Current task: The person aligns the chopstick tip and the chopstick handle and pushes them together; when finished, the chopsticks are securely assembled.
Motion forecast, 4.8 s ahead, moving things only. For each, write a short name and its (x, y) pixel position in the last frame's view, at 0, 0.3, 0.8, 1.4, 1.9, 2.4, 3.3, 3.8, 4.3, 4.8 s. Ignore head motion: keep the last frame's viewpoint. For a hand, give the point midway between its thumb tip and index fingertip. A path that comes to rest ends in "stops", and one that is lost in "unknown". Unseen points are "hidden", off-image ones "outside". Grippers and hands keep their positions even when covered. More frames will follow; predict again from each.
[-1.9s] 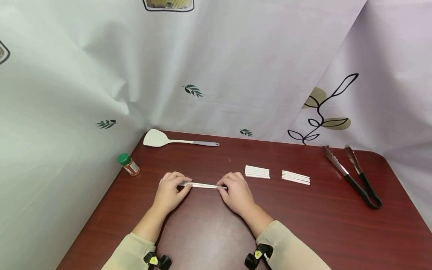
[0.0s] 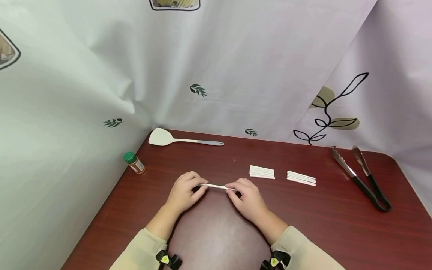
white chopstick handle: (206, 185) (211, 185) (219, 186) (232, 188) (241, 188) (254, 189) (262, 194) (264, 194) (267, 196) (267, 196)
white chopstick tip: (227, 188) (232, 189) (241, 190) (253, 191) (262, 192) (277, 193) (285, 197) (287, 198) stops
left hand: (203, 187) (209, 187) (217, 189) (230, 191) (238, 191) (252, 193) (265, 197) stops
right hand: (223, 191) (228, 191) (237, 193) (250, 194) (258, 194) (273, 195) (277, 198) (277, 200) (279, 201) (281, 200)

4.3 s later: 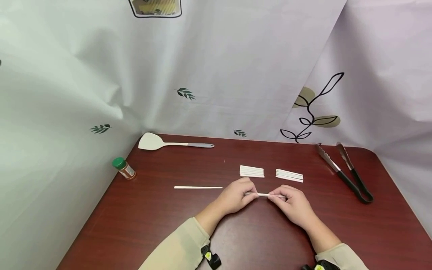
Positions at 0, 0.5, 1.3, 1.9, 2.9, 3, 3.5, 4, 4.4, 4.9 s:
white chopstick handle: (256, 194) (256, 194) (248, 189) (252, 180) stops
white chopstick tip: (278, 196) (277, 196) (283, 190) (286, 184) (290, 179) stops
left hand: (255, 198) (254, 197) (251, 192) (252, 182) (256, 178) (256, 178) (254, 178) (253, 178) (253, 177) (247, 180)
right hand: (268, 199) (269, 197) (276, 193) (280, 185) (283, 180) (283, 180) (283, 181) (283, 181) (280, 180) (268, 180)

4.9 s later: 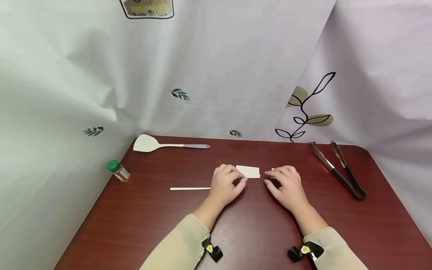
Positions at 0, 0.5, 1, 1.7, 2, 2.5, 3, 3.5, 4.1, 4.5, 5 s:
white chopstick handle: (183, 189) (183, 189) (183, 189) (185, 186) (187, 187) (191, 186) (205, 190) (221, 187) (242, 185) (252, 185) (253, 186)
white chopstick tip: (205, 188) (205, 188) (205, 188) (206, 188) (207, 189) (211, 188) (226, 192) (243, 190) (265, 189) (273, 189) (273, 189)
left hand: (243, 180) (216, 178) (193, 182) (185, 188) (185, 189) (189, 189) (203, 192) (219, 190) (240, 188) (250, 188) (252, 188)
right hand: (264, 179) (233, 184) (213, 188) (204, 190) (203, 191) (207, 190) (224, 194) (240, 193) (262, 192) (269, 192) (269, 191)

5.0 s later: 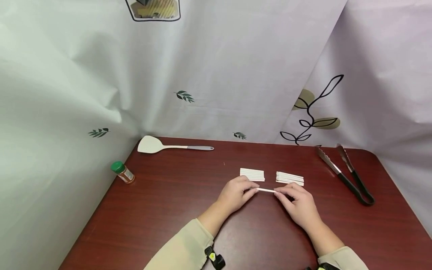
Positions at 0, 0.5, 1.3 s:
right hand: (274, 195) (274, 196) (282, 191)

